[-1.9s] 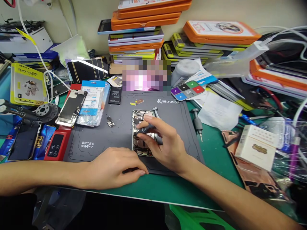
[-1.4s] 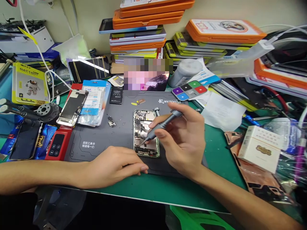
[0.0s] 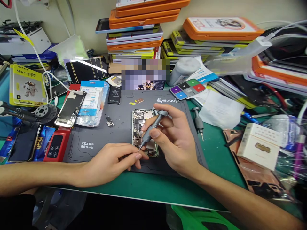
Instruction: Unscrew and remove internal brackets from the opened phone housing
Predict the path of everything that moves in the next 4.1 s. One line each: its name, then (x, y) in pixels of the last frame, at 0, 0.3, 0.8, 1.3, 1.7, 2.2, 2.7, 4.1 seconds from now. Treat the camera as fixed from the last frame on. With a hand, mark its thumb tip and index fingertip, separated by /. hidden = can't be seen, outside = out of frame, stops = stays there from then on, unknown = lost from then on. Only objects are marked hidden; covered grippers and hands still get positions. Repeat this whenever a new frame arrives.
gray precision screwdriver: (152, 130) (158, 126) (159, 128) (156, 130) (155, 130) stops
left hand: (140, 156)/(147, 161) (139, 152)/(150, 156) (140, 152)/(146, 161) (141, 155)/(147, 164) (141, 156)/(153, 153) (141, 155)/(154, 154) (141, 156)/(153, 155) (143, 158)/(149, 166)
right hand: (151, 129)/(156, 108) (157, 127)/(166, 105) (160, 129)/(168, 104) (156, 131)/(163, 108) (156, 127)/(158, 107) (155, 128)/(159, 107) (155, 129)/(158, 108) (155, 129)/(155, 107)

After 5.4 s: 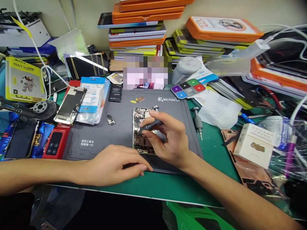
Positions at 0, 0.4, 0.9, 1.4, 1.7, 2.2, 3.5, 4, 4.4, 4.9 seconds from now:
gray precision screwdriver: (148, 127) (147, 127) (144, 129) (142, 131) (143, 131) (142, 132) (142, 133) (142, 134) (142, 132) (162, 121)
left hand: (146, 169)/(153, 172) (146, 171)/(152, 174) (145, 171)/(152, 174) (144, 171)/(151, 174) (143, 170)/(150, 173) (131, 151)/(123, 153) (120, 121)/(117, 121) (120, 119)/(116, 119) (120, 119)/(115, 119) (122, 123)/(118, 122)
right hand: (144, 133)/(152, 114) (141, 134)/(146, 115) (141, 135)/(143, 116) (149, 132)/(141, 119) (148, 133)/(141, 116) (148, 131)/(141, 118) (147, 134)/(139, 120) (147, 132)/(139, 120) (147, 133)/(142, 118) (171, 116)/(172, 94)

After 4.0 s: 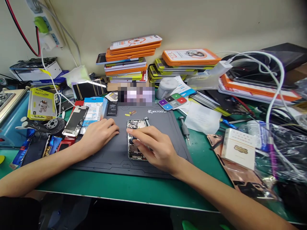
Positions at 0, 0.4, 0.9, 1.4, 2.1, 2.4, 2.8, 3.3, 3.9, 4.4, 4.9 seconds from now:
gray precision screwdriver: (132, 141) (132, 139) (147, 130) (161, 115) (161, 112) (165, 109) (159, 109) (125, 133) (146, 125) (142, 137) (144, 136)
left hand: (118, 131)/(115, 130) (118, 130)/(115, 130) (120, 133)/(117, 133) (130, 150)/(127, 149) (133, 151)/(129, 149) (135, 155)/(128, 152) (139, 179)/(135, 174) (135, 173)/(138, 164) (134, 166)/(135, 167) (135, 161)/(140, 158) (135, 158)/(141, 156)
right hand: (138, 140)/(127, 130) (138, 140)/(129, 129) (154, 127)/(150, 111) (167, 105)/(164, 95) (167, 103)/(165, 94) (169, 104)/(164, 93) (154, 112)/(153, 98) (135, 139)/(126, 139) (152, 120)/(153, 108) (141, 137)/(143, 118) (142, 135)/(146, 118)

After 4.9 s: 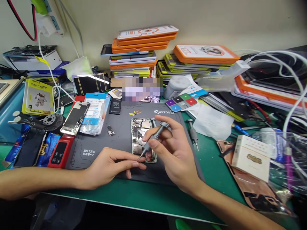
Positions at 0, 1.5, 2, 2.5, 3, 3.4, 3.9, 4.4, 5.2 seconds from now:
gray precision screwdriver: (153, 140) (155, 137) (154, 137) (152, 138) (167, 127) (152, 147) (152, 143) (149, 144) (156, 137)
left hand: (140, 163)/(147, 161) (138, 157)/(145, 157) (138, 158)/(146, 158) (138, 159)/(147, 158) (140, 184)/(148, 179) (136, 184)/(146, 179) (129, 161)/(136, 151) stops
right hand: (151, 138)/(156, 119) (158, 138)/(164, 117) (156, 136)/(159, 117) (153, 136)/(156, 118) (164, 128)/(176, 107) (147, 151)/(149, 139) (149, 149)/(153, 131) (148, 150)/(148, 132) (146, 143)/(160, 123)

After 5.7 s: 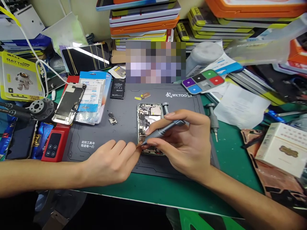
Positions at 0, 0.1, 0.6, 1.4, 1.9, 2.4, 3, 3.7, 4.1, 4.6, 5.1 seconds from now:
gray precision screwdriver: (161, 132) (161, 132) (160, 132) (159, 132) (159, 131) (161, 140) (162, 138) (155, 142) (155, 142) (154, 143) (156, 142)
left hand: (133, 155)/(135, 148) (133, 155)/(136, 147) (132, 154)/(136, 147) (132, 154)/(135, 147) (131, 154)/(136, 146) (131, 154)/(141, 142) stops
right hand: (147, 142)/(167, 121) (147, 142)/(167, 121) (147, 142)/(167, 120) (147, 142)/(165, 122) (147, 141)/(164, 120) (157, 143)/(160, 132) (158, 143)/(158, 130) (154, 147)/(149, 134) (166, 146)/(157, 130) (168, 151)/(158, 132) (167, 146)/(155, 128)

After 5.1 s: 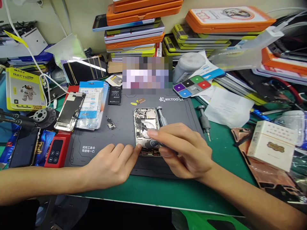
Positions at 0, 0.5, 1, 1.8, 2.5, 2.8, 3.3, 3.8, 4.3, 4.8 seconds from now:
gray precision screwdriver: (151, 144) (152, 141) (151, 142) (149, 142) (152, 142) (149, 143) (180, 132) (167, 132) (164, 141) (164, 142)
left hand: (131, 156)/(140, 145) (132, 156)/(139, 145) (132, 160)/(141, 148) (132, 157)/(138, 146) (132, 158)/(139, 146) (132, 157)/(138, 148) (130, 155)/(141, 145) (146, 172)/(149, 172) (145, 169)/(148, 171) (145, 169)/(151, 168)
right hand: (162, 147)/(148, 131) (163, 144)/(152, 129) (157, 142)/(149, 128) (151, 143)/(144, 136) (154, 143)/(143, 132) (150, 143)/(142, 138) (167, 137)/(190, 116) (173, 129)/(171, 104) (168, 142)/(166, 118) (168, 145)/(170, 120)

